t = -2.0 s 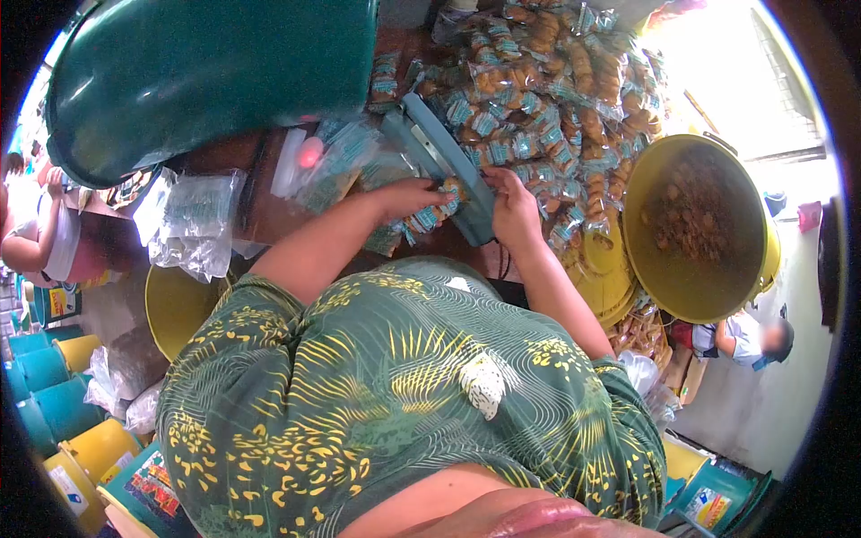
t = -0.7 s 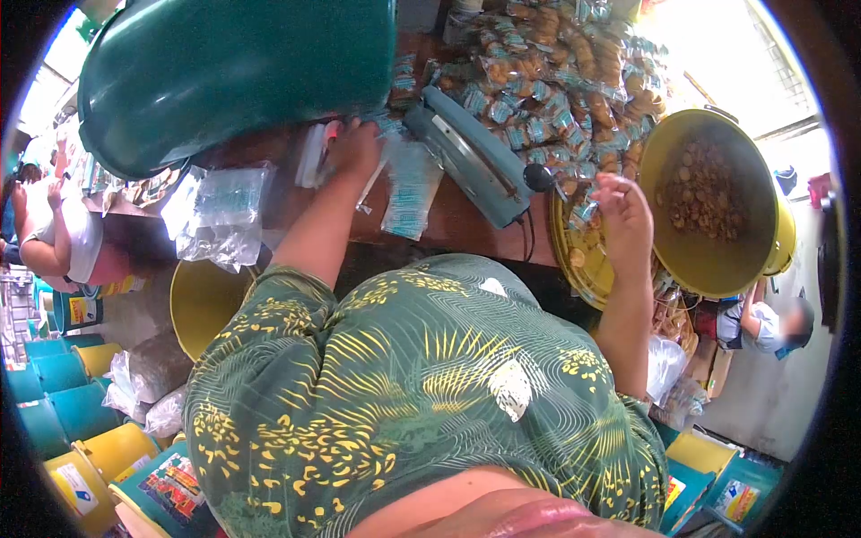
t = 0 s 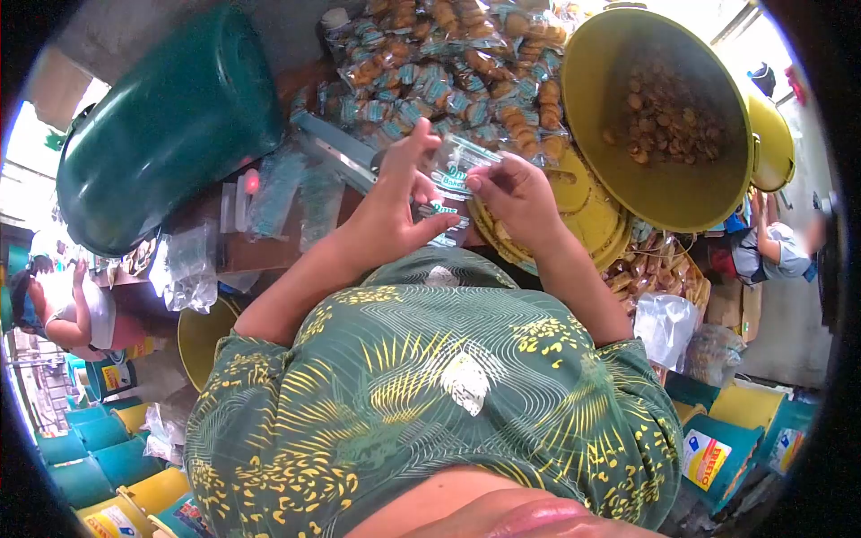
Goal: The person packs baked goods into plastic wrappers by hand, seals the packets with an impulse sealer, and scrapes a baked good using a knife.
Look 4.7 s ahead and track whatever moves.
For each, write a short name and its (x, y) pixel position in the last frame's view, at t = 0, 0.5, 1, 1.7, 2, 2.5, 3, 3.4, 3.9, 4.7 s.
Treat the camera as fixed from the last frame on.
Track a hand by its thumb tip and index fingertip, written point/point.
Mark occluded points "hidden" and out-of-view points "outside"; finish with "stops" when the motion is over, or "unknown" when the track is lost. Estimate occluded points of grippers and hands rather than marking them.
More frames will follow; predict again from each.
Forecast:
clear teal-printed biscuit packet: (455, 182) (500, 184) (462, 220) (515, 209) (502, 215) (486, 217) (492, 216) (488, 216) (491, 217) (512, 227)
left hand: (453, 219)/(439, 129) (498, 183)/(489, 189) (451, 211)/(449, 209) (512, 200)/(512, 200) (493, 206)/(493, 204) (477, 210)/(477, 209) (482, 209)/(483, 208) (478, 212)/(479, 208) (482, 213)/(482, 210) (506, 223)/(508, 212)
right hand: (469, 181)/(472, 179) (541, 174)/(541, 160) (613, 142)/(621, 121) (592, 210)/(607, 189) (585, 208)/(587, 201) (588, 233)/(594, 214) (578, 239)/(589, 221) (584, 219)/(598, 204) (570, 220)/(584, 204) (590, 226)/(600, 213)

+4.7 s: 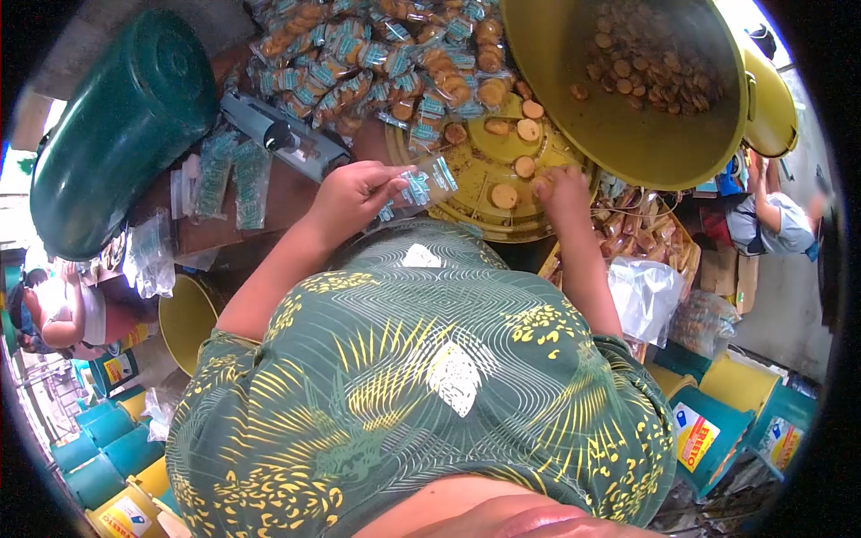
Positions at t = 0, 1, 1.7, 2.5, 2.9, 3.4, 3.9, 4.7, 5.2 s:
clear teal-printed biscuit packet: (414, 188) (450, 194) (465, 196) (422, 178) (438, 179) (438, 172) (436, 177) (422, 166) (415, 172)
round golden biscuit: (533, 109) (533, 109) (533, 109) (533, 109) (533, 109) (517, 114) (495, 123) hidden hidden
left hand: (406, 185)/(411, 171) (444, 221)/(455, 194) (453, 215)/(462, 188) (430, 210)/(440, 169) (442, 213)/(451, 178) (448, 200)/(458, 174) (445, 209)/(455, 172) (436, 197)/(438, 173) (427, 208)/(438, 174)
right hand: (540, 181)/(553, 166) (475, 181)/(478, 178) (496, 203)/(498, 186) (498, 135)/(496, 117) (451, 153)/(451, 142) (515, 110)/(519, 103) (500, 133)/(500, 117) (533, 121)/(538, 113) (513, 145)/(516, 138)

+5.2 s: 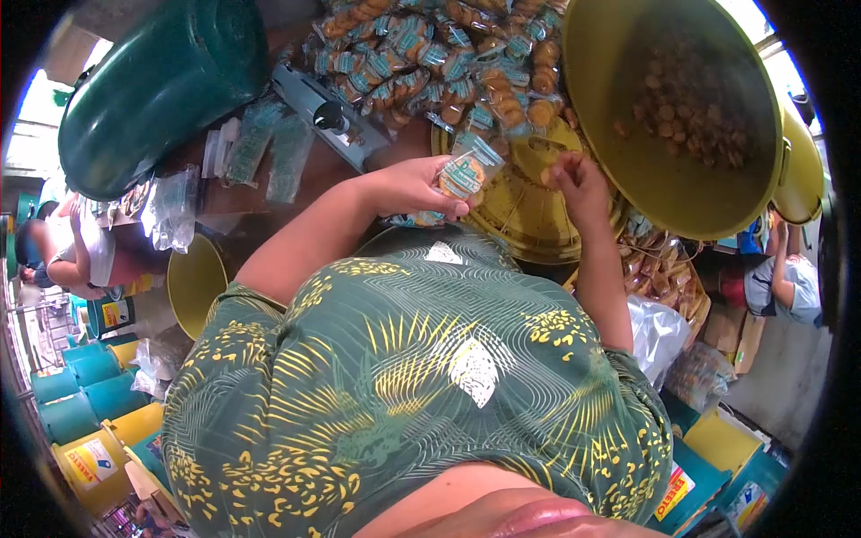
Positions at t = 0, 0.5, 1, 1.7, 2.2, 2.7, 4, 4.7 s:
teal impulse sealer: (330, 118) (330, 118) (330, 118) (330, 118) (404, 109) (397, 107) (365, 118) (365, 118)
clear teal-printed biscuit packet: (459, 178) (437, 175) (440, 186) (430, 164) (395, 157) (386, 157) hidden hidden
left hand: (466, 215)/(480, 184) (447, 208)/(466, 174) (449, 214)/(470, 173) (424, 169)/(431, 145) (403, 143)/(410, 126) (389, 121)/(409, 132) (244, 170)/(252, 159) (285, 170)/(289, 159)
right hand: (553, 169)/(557, 162) (457, 165)/(465, 145) (466, 162)/(473, 141) (470, 143)/(480, 118) (487, 122)/(476, 91) (478, 130)/(461, 100) (612, 125)/(625, 117) (578, 180)/(585, 161)

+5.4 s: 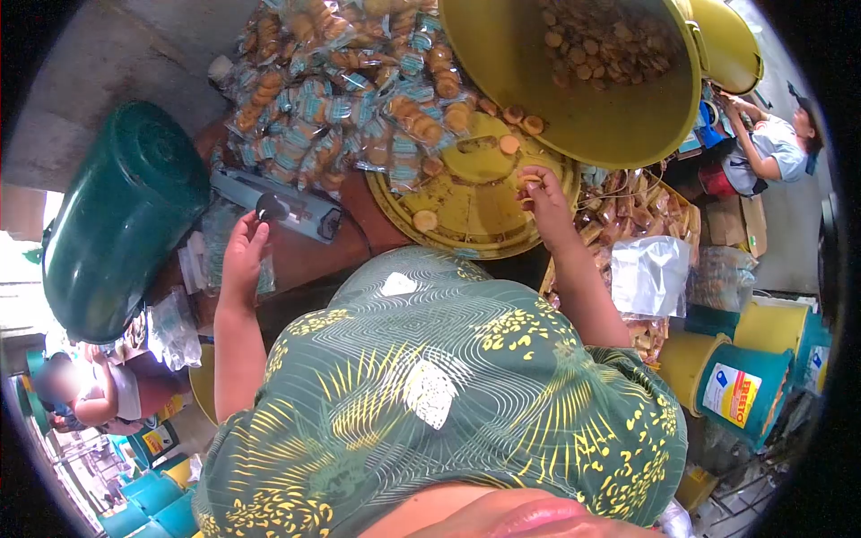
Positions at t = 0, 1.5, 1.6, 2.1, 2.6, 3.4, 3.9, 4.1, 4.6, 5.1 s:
clear teal-printed biscuit packet: hidden hidden hidden hidden hidden hidden hidden hidden (278, 272) (291, 298)
left hand: (262, 225)/(260, 210) (273, 240)/(271, 228) (271, 242)/(269, 229) (272, 252)/(268, 238) (272, 279)/(267, 268) (234, 246)/(235, 245) (266, 235)/(258, 236) (260, 235)/(254, 235) (294, 294)/(275, 241) (285, 328)/(296, 262)
right hand: (526, 184)/(523, 170) (543, 177)/(530, 175) (545, 176)/(530, 174) (531, 169)/(519, 169) (496, 105)/(505, 85) (508, 161)/(511, 142) (518, 177)/(523, 162) (519, 176)/(526, 163) (530, 172)/(532, 159) (513, 125)/(523, 114)

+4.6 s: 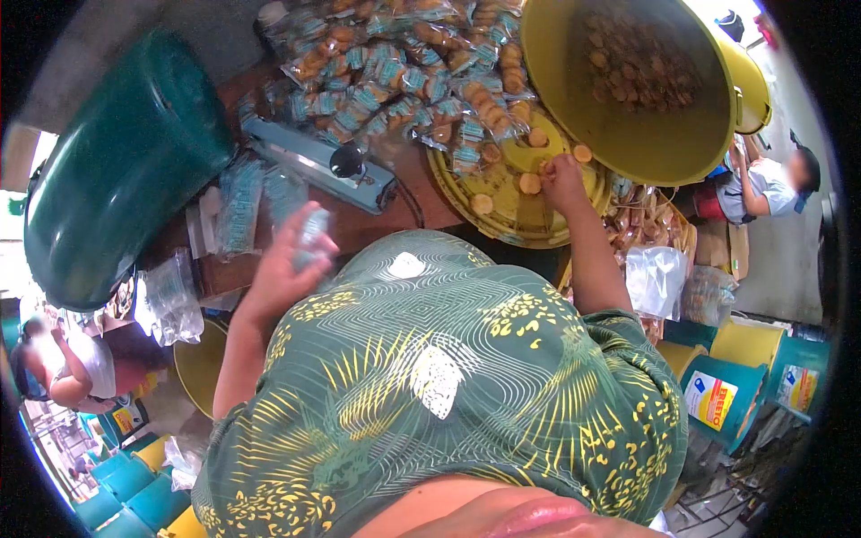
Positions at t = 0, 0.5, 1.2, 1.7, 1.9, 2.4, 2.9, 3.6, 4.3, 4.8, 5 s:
clear teal-printed biscuit packet: (311, 238) (335, 264) (347, 249) (359, 227) (381, 236) (449, 211) (459, 183) (475, 208) (462, 199) stops
round golden biscuit: (530, 183) (530, 183) (530, 183) (530, 183) (530, 183) (530, 183) (530, 183) (530, 183) (515, 142) hidden hidden
left hand: (325, 264)/(312, 205) (333, 293)/(338, 228) (341, 224)/(350, 243) (342, 220)/(338, 212) (363, 219)/(363, 211) (440, 210)/(438, 194) (485, 164)/(482, 148) (491, 193)/(494, 172) (478, 219)/(484, 188) (475, 219)/(477, 180) (476, 219)/(479, 179)
right hand: (548, 179)/(552, 167) (539, 134)/(548, 125) (535, 189)/(537, 167) (538, 163)/(540, 150) (523, 152)/(528, 140) (512, 170)/(510, 157) (488, 129)/(489, 115) (482, 143)/(485, 140) (525, 143)/(526, 132) (568, 140)/(575, 129) (560, 159)/(564, 147)

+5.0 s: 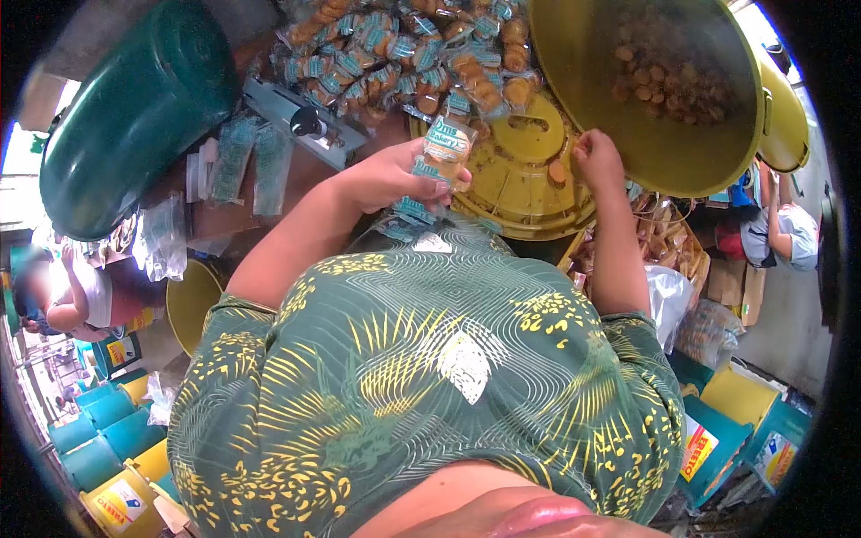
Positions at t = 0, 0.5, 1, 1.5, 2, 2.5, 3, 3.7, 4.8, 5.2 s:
teal impulse sealer: (304, 122) (304, 122) (304, 122) (304, 122) (304, 122) (304, 122) (304, 122) (304, 122) (396, 96) (406, 98)
clear teal-printed biscuit packet: (436, 164) (456, 172) (455, 170) (461, 162) (431, 155) (420, 154) (440, 160) (462, 165) (405, 152) (409, 198)
left hand: (446, 190)/(464, 151) (464, 202)/(484, 163) (475, 191)/(487, 160) (464, 193)/(476, 165) (435, 199)/(440, 154) (420, 197)/(434, 143) (463, 181)/(477, 134) (456, 176)/(454, 148) (413, 127)/(415, 125) (398, 220)/(403, 191)
right hand: (574, 151)/(581, 140) (561, 138)/(565, 134) (484, 133)/(480, 122) (491, 116)/(499, 106) (608, 85)/(615, 75) (513, 81)/(512, 56) (465, 122)/(474, 110) (479, 144)/(487, 107) (481, 99)/(460, 81) (486, 114)/(490, 90)

